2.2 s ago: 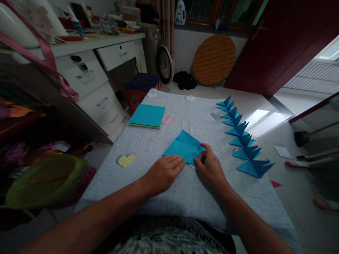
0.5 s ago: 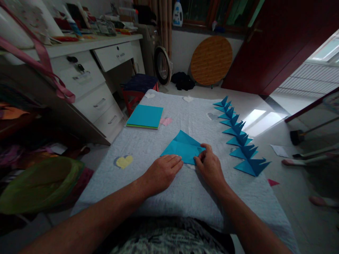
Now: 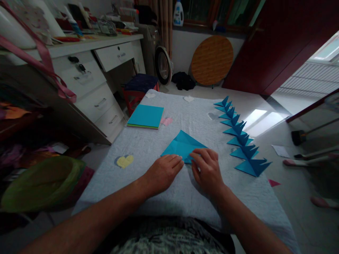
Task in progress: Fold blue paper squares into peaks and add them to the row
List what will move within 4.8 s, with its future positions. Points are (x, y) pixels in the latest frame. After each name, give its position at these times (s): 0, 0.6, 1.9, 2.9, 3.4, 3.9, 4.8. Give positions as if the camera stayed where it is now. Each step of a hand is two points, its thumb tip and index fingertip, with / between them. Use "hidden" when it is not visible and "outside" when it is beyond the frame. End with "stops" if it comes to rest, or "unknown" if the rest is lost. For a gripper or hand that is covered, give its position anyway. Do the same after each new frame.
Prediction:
left hand: (180, 169)/(184, 165) (169, 158)/(172, 153) (159, 153)/(160, 153) (165, 168)/(167, 159) (164, 172)/(164, 160) (161, 171)/(163, 160) (178, 154)/(185, 156)
right hand: (194, 161)/(188, 156) (183, 164)/(176, 163) (170, 172)/(169, 159) (168, 178)/(167, 158) (187, 182)/(186, 164) (201, 180)/(199, 171) (194, 162)/(193, 154)

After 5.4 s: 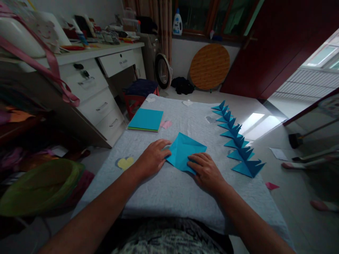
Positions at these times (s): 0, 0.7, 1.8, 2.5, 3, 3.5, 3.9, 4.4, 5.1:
left hand: (165, 158)/(171, 157) (163, 157)/(165, 159) (181, 173)/(185, 167) (180, 173)/(186, 167) stops
right hand: (192, 170)/(186, 166) (189, 166)/(187, 169) (191, 162)/(191, 149) (195, 161)/(193, 149) (195, 161)/(195, 148) (196, 161)/(194, 148) (195, 160)/(195, 148) (195, 160)/(196, 147) (198, 161)/(194, 154)

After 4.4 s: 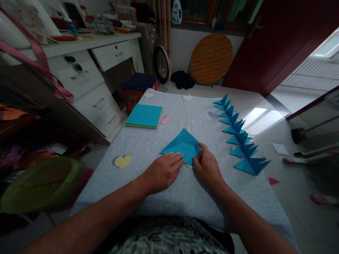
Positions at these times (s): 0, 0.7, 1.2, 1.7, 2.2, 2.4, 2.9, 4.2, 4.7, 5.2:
left hand: (179, 170)/(186, 162) (178, 170)/(186, 164) (179, 170)/(185, 163) (171, 155)/(171, 153) (165, 152)/(163, 153) (163, 151)/(160, 153) (154, 146)/(157, 146) (161, 153)/(160, 153) (158, 156)/(163, 154) (175, 185)/(177, 162)
right hand: (196, 158)/(196, 144) (198, 159)/(195, 152) (189, 168)/(185, 170) (183, 167)/(182, 169) (176, 159)/(178, 157) (173, 155)/(178, 156) (171, 154)/(177, 155) (171, 154)/(177, 153) (175, 152)/(178, 153) (179, 152)/(179, 154)

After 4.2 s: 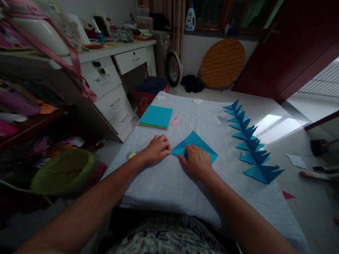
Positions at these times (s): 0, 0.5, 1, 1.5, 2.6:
left hand: (170, 152)/(169, 153) (168, 155)/(173, 154) (183, 185)/(186, 162) (173, 170)/(175, 151) (173, 153)/(172, 153)
right hand: (180, 154)/(186, 154) (184, 153)/(187, 154) (188, 153)/(188, 155) (183, 155)/(187, 155) (179, 153)/(181, 155)

